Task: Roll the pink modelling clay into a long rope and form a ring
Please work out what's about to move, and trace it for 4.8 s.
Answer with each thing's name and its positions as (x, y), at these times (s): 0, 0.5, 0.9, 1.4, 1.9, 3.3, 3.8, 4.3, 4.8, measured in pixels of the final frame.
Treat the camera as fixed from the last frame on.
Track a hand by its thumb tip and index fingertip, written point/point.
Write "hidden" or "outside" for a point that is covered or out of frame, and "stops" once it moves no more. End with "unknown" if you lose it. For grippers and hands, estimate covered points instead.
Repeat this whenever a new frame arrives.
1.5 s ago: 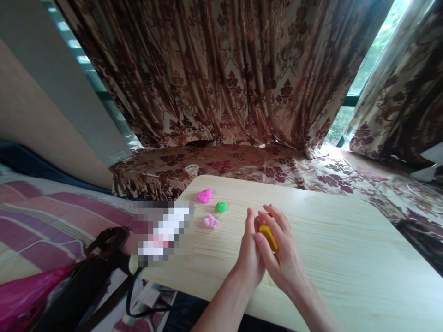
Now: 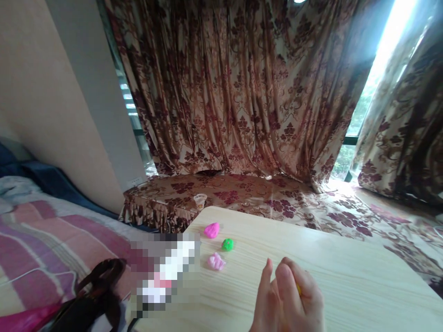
yellow modelling clay: (298, 290) (274, 285) (281, 315) (271, 278) (292, 279) (234, 223) stops
pale pink modelling clay: (217, 263) (217, 263) (217, 263) (217, 263) (217, 263) (217, 263) (234, 270) (253, 291) (263, 282)
right hand: (279, 271)/(277, 290) (283, 280)/(275, 258) (272, 289)/(262, 283) (271, 283)/(264, 274) (288, 266)/(282, 257) (304, 274)/(298, 276) (279, 287)/(273, 279) (280, 294)/(271, 282) (275, 297)/(268, 287)

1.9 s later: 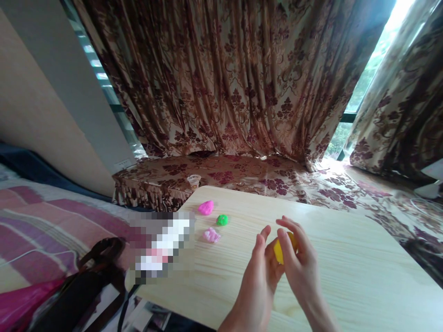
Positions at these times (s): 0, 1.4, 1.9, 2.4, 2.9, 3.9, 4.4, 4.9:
yellow modelling clay: (282, 248) (227, 201) stops
pale pink modelling clay: (211, 235) (211, 235) (227, 242) (245, 259) (254, 251) (261, 256) (260, 255) (256, 255)
left hand: (258, 235)/(268, 227) (226, 204)/(224, 203) (228, 243)/(232, 244) (248, 239)/(253, 246) (251, 242)/(256, 235) (264, 258)/(263, 240) (265, 259)/(263, 241) (255, 253)/(258, 242)
right hand: (279, 237)/(274, 229) (294, 243)/(288, 245) (270, 255)/(264, 249) (271, 261)/(262, 251) (266, 264)/(259, 256) (270, 260)/(267, 265) (266, 258)/(264, 264) (272, 260)/(265, 252)

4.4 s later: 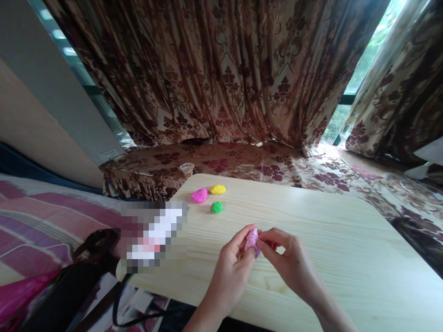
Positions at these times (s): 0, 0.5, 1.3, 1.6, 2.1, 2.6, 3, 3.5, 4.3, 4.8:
green modelling clay: (217, 207) (217, 207) (217, 207) (217, 207) (217, 207) (250, 229) (254, 236) (254, 240) (254, 235) (253, 242)
pale pink modelling clay: (253, 242) (247, 243) (248, 249) (248, 250) (225, 240) stops
left hand: (258, 245)/(256, 226) (248, 239)/(251, 227) (247, 242)/(257, 254) (247, 241)/(261, 240) (227, 230)/(224, 212) (245, 227)/(247, 218) (255, 237)/(259, 225) (258, 240)/(261, 229) (249, 231)/(265, 230) (255, 235)/(267, 235)
right hand: (260, 243)/(257, 249) (265, 245)/(259, 237) (261, 242)/(256, 246) (265, 241)/(258, 242) (266, 241)/(263, 236) (271, 239)/(270, 235) (265, 243)/(260, 246) (263, 243)/(264, 243) (263, 246)/(258, 229) (268, 254)/(264, 228)

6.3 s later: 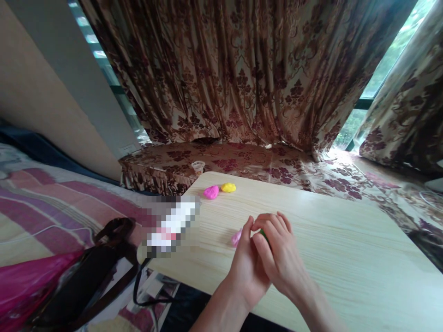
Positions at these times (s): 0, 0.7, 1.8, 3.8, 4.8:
green modelling clay: (263, 234) (224, 205) (217, 202) stops
pale pink modelling clay: (237, 239) (237, 239) (246, 245) hidden (217, 215)
left hand: (256, 219)/(278, 224) (232, 211)/(234, 199) (245, 215)/(250, 238) (262, 229)/(272, 236) (221, 211)/(223, 198)
right hand: (261, 233)/(255, 234) (284, 239)/(276, 230) (284, 243)/(275, 235) (271, 239)/(266, 253) (279, 245)/(272, 241)

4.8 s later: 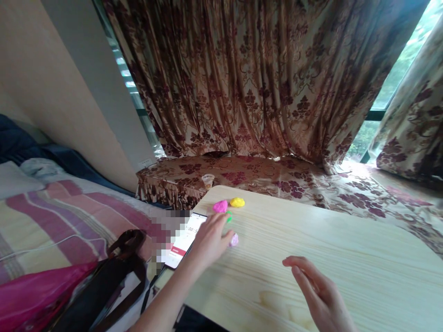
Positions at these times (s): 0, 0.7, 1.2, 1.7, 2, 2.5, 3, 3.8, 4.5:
bright pink modelling clay: (221, 207) (290, 254) (304, 283) (285, 275) (310, 257) (313, 284) (287, 278) outside outside
left hand: (232, 228)/(234, 213) (297, 247)/(294, 238) (279, 246)/(294, 251) (274, 238)/(288, 260) (284, 245)/(295, 241) (285, 244)/(310, 254) (278, 240)/(293, 269) (316, 293)/(353, 319) (315, 290)/(337, 329)
right hand: (295, 270)/(287, 264) (295, 241)/(288, 230) (310, 242)/(305, 268) (299, 255)/(286, 236) (301, 248)/(302, 235) (294, 264)/(294, 276) (309, 263)/(297, 240) (361, 331)/outside (334, 289)/(319, 263)

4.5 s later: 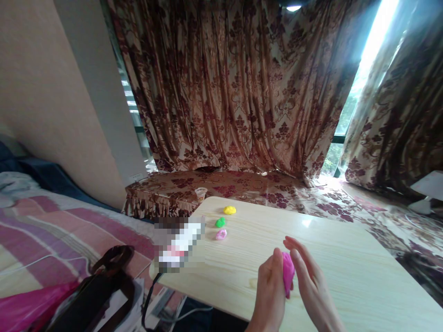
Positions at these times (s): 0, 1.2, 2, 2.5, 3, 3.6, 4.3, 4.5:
bright pink modelling clay: (287, 273) (258, 242) (267, 239) (272, 235) (275, 238) (276, 244) (230, 197) (218, 195)
left hand: (282, 251)/(295, 276) (255, 221)/(272, 218) (265, 229)/(274, 235) (277, 243)/(276, 236) (278, 248)/(275, 234) (274, 244)/(283, 250) (232, 200)/(231, 208) (219, 198)/(216, 194)
right hand: (293, 252)/(288, 241) (261, 249)/(262, 226) (274, 232)/(270, 231) (281, 234)/(275, 236) (285, 232)/(277, 237) (281, 236)/(277, 245) (284, 244)/(277, 246) (281, 247)/(275, 251)

